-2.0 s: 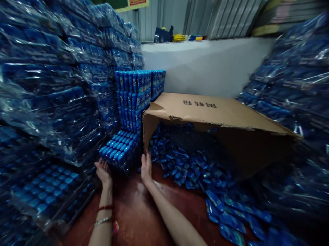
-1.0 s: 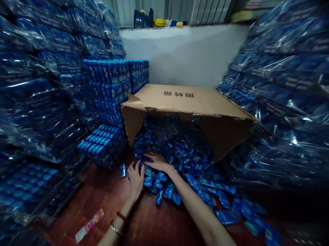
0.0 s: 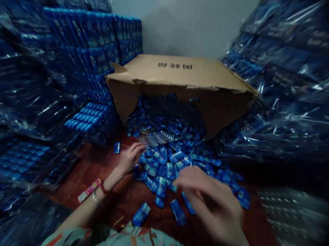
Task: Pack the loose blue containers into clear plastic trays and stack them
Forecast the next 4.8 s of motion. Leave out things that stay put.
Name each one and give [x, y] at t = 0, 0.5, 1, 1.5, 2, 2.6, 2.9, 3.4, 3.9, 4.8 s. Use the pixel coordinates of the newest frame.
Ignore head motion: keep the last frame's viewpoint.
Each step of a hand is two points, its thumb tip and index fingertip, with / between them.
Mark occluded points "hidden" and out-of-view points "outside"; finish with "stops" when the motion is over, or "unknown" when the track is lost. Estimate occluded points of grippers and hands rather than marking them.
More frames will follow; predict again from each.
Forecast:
clear plastic tray: [156, 139] [116, 190] [131, 208] [149, 215] [146, 214] stops
small blue container: hidden hidden hidden [150, 179] [151, 179] [145, 190] [145, 189] hidden hidden [134, 198]
small blue container: hidden hidden hidden [169, 184] [170, 183] [162, 195] [161, 194] hidden hidden [144, 198]
left hand: [142, 151]/[145, 147] [104, 199]/[108, 199] [104, 217]/[106, 222] [133, 224]/[138, 214] [153, 183]/[153, 171] [144, 190]/[146, 179] [144, 189]/[147, 182] [142, 197]/[150, 193] [149, 201]/[155, 197] [127, 199]/[129, 195]
right hand: [186, 190]/[177, 184] [148, 245]/[132, 235] [139, 188]/[133, 177] [176, 182]/[177, 175] [171, 185]/[173, 178] [167, 197]/[164, 190] [168, 197]/[162, 190] [168, 203]/[157, 193] [163, 202]/[155, 193] [174, 193]/[175, 188]

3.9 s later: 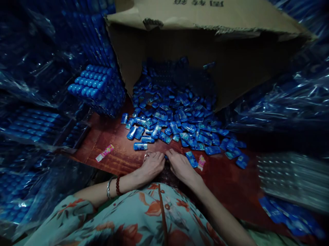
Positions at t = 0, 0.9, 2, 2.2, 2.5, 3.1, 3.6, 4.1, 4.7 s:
small blue container: hidden [141, 158] hidden hidden [155, 156] stops
small blue container: hidden [183, 156] hidden hidden [164, 157] stops
small blue container: hidden hidden hidden hidden hidden [140, 143] [147, 164] [154, 167] [154, 164]
small blue container: hidden hidden [191, 159] [191, 159] [191, 159] [191, 166] [166, 164] [164, 167] [163, 164]
left hand: [159, 161]/[164, 159] [140, 159]/[141, 156] [153, 162]/[158, 160] [155, 163]/[160, 160] [146, 150]/[151, 145] [141, 147]/[141, 145] [150, 167]/[148, 163] [150, 166]/[156, 164] [149, 161]/[154, 157]
right hand: [172, 162]/[164, 155] [183, 155]/[183, 152] [163, 161]/[157, 158] [164, 161]/[159, 157] [176, 162]/[173, 153] [189, 167]/[191, 165] [173, 169]/[165, 164] [169, 168]/[163, 168] [155, 171]/[150, 160]

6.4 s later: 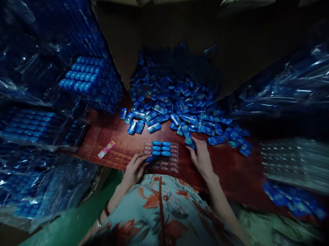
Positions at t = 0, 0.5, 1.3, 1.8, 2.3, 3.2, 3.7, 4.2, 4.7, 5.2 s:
clear plastic tray: [161, 158] [161, 158] [162, 145] [163, 145] [161, 144] [164, 146] [163, 144] [161, 143] [159, 141] [157, 143]
small blue container: [157, 143] [157, 143] [156, 134] [156, 134] [155, 134] [162, 135] [157, 133] [156, 132] stops
small blue container: [166, 144] [166, 144] [164, 132] [165, 132] [164, 132] [171, 137] [166, 132] stops
small blue container: [156, 148] [156, 148] [157, 138] [157, 138] [156, 138] [161, 139] [157, 138] [156, 136] stops
small blue container: [166, 149] [166, 149] [166, 136] [165, 136] [165, 136] [170, 141] [167, 136] [165, 135] stops
small blue container: [156, 153] [156, 153] [157, 143] [157, 143] [157, 143] [160, 144] [157, 142] [156, 141] [153, 140] [153, 140]
small blue container: [166, 154] [166, 154] [166, 140] [166, 141] [166, 141] [170, 146] [167, 140] [166, 140] stops
small blue container: [151, 159] [154, 154] [159, 147] [159, 148] [158, 147] [159, 148] [157, 147] [155, 146] [151, 145] [152, 145]
small blue container: [190, 142] [173, 162] [167, 145] [167, 145] [167, 145] [168, 150] [168, 145] [166, 144] [164, 145] [162, 147]
small blue container: hidden hidden [139, 126] [145, 128] [152, 154] [157, 153] hidden hidden hidden hidden
small blue container: hidden [196, 149] [196, 149] [191, 151] [169, 152] [166, 157] hidden hidden hidden hidden
left hand: [145, 162]/[149, 157] [155, 166]/[159, 162] [144, 137]/[148, 133] [147, 130]/[146, 126] [151, 155]/[151, 152] [154, 153]/[155, 152] [154, 156]/[157, 154] [152, 157]/[153, 158] [146, 153]/[148, 154] [131, 133]/[129, 129]
right hand: [189, 147]/[190, 138] [177, 166]/[172, 157] [186, 153]/[180, 144] [193, 155]/[189, 145] [176, 155]/[167, 150] [172, 160]/[165, 156] [160, 160]/[155, 152] [157, 155]/[154, 155] [152, 152]/[151, 152] [138, 132]/[135, 125]

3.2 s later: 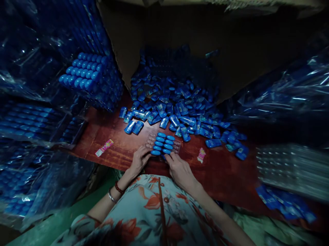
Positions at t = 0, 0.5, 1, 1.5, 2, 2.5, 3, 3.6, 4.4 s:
clear plastic tray: [163, 146] [161, 145] [160, 144] [158, 141] [156, 144] stops
small blue container: [161, 135] [156, 134] [155, 133] [155, 131] [155, 130] [155, 130] [155, 130] [155, 130] [157, 132]
small blue container: [170, 138] [165, 133] [164, 132] [163, 132] [163, 132] [163, 131] [163, 131] [163, 131] [165, 134]
small blue container: [160, 139] [156, 138] [155, 137] [153, 136] [153, 136] [153, 136] [153, 136] [153, 136] [156, 136]
small blue container: [169, 142] [166, 137] [164, 136] [164, 136] [163, 136] [163, 135] [163, 135] [163, 135] [165, 138]
small blue container: [159, 144] [156, 142] [155, 142] [152, 140] [152, 141] [152, 141] [152, 141] [152, 141] [155, 141]
small blue container: [168, 147] [166, 141] [165, 141] [164, 140] [163, 140] [162, 140] [162, 140] [162, 140] [164, 143]
small blue container: [157, 148] [156, 147] [154, 147] [150, 145] [151, 146] [151, 146] [151, 146] [151, 146] [154, 146]
small blue container: [167, 151] [166, 146] [164, 145] [163, 146] stops
small blue container: [155, 153] hidden hidden hidden hidden [151, 148] [151, 148] [151, 148] [153, 150]
small blue container: [164, 158] hidden hidden hidden hidden hidden [160, 148] [160, 148] [163, 152]
small blue container: hidden [128, 128] [128, 128] [128, 128] [129, 130] [145, 157] [147, 152] [143, 157] [151, 156]
small blue container: hidden [136, 128] [136, 128] [136, 128] [135, 130] [167, 146] [174, 160] [172, 166] [162, 157]
left hand: [152, 153]/[154, 152] [152, 156]/[155, 154] [151, 157]/[151, 159] [145, 153]/[146, 154] [130, 132]/[128, 128] [138, 159]/[142, 153] [146, 154]/[150, 149] [141, 161]/[141, 156] [146, 161]/[154, 156]
right hand: [171, 161]/[163, 157] [158, 160]/[154, 152] [156, 156]/[153, 156] [151, 152]/[150, 152] [137, 131]/[135, 125] [166, 149]/[160, 141] [175, 160]/[174, 153] [173, 167]/[174, 160] [168, 161]/[160, 157]

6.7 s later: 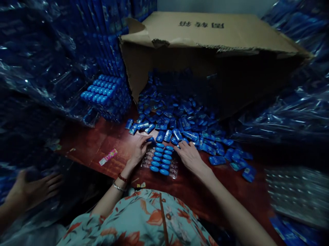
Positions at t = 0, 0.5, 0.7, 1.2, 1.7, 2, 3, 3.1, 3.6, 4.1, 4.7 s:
clear plastic tray: [160, 161] [160, 161] [160, 161] [160, 161] [160, 161] [160, 161] [160, 161] [160, 161] [160, 161] [157, 168] [159, 166]
small blue container: [150, 139] [152, 142] [151, 143] stops
small blue container: [177, 147] [176, 148] [175, 149] [175, 153] [176, 153] [176, 153] [176, 153] [176, 153] [176, 153] hidden hidden
small blue container: hidden hidden hidden hidden [158, 127] [148, 129] [145, 151] hidden hidden hidden hidden
small blue container: hidden hidden hidden hidden [176, 128] [189, 138] [176, 157] [176, 157] [175, 156] hidden hidden
left hand: [149, 141]/[151, 137] [149, 144]/[157, 143] [149, 142]/[156, 140] [151, 147]/[155, 146] [161, 136]/[162, 129] [149, 133]/[149, 127] [140, 155]/[145, 149] [141, 154]/[148, 150] [150, 156]/[152, 158] [148, 154]/[153, 152] [148, 156]/[156, 152]
right hand: [180, 150]/[174, 148] [178, 149]/[173, 147] [177, 149]/[174, 146] [174, 154]/[171, 149] [174, 134]/[174, 125] [187, 141]/[189, 135] [179, 162]/[170, 159] [179, 162]/[171, 157] [175, 160]/[171, 153] [167, 154]/[164, 145] [163, 151]/[160, 144]

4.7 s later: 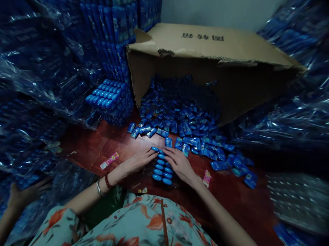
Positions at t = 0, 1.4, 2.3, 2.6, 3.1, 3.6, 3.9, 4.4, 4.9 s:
small blue container: hidden hidden hidden [186, 137] [131, 149] [146, 164] hidden hidden hidden
small blue container: hidden hidden [184, 146] [197, 161] [178, 174] [176, 173] [176, 171] hidden hidden
left hand: [151, 160]/[159, 156] [148, 160]/[154, 156] [175, 145]/[177, 140] [173, 139]/[180, 138] [134, 150]/[133, 146] [142, 165]/[148, 161] [146, 168]/[150, 168] [146, 170]/[151, 168] [145, 169]/[152, 162]
right hand: [166, 155]/[163, 148] [182, 172]/[175, 170] [182, 149]/[186, 138] [196, 163]/[198, 157] [185, 180]/[180, 173] [181, 178]/[172, 175] [179, 176]/[172, 169] [158, 180]/[154, 164] [157, 179]/[154, 163]

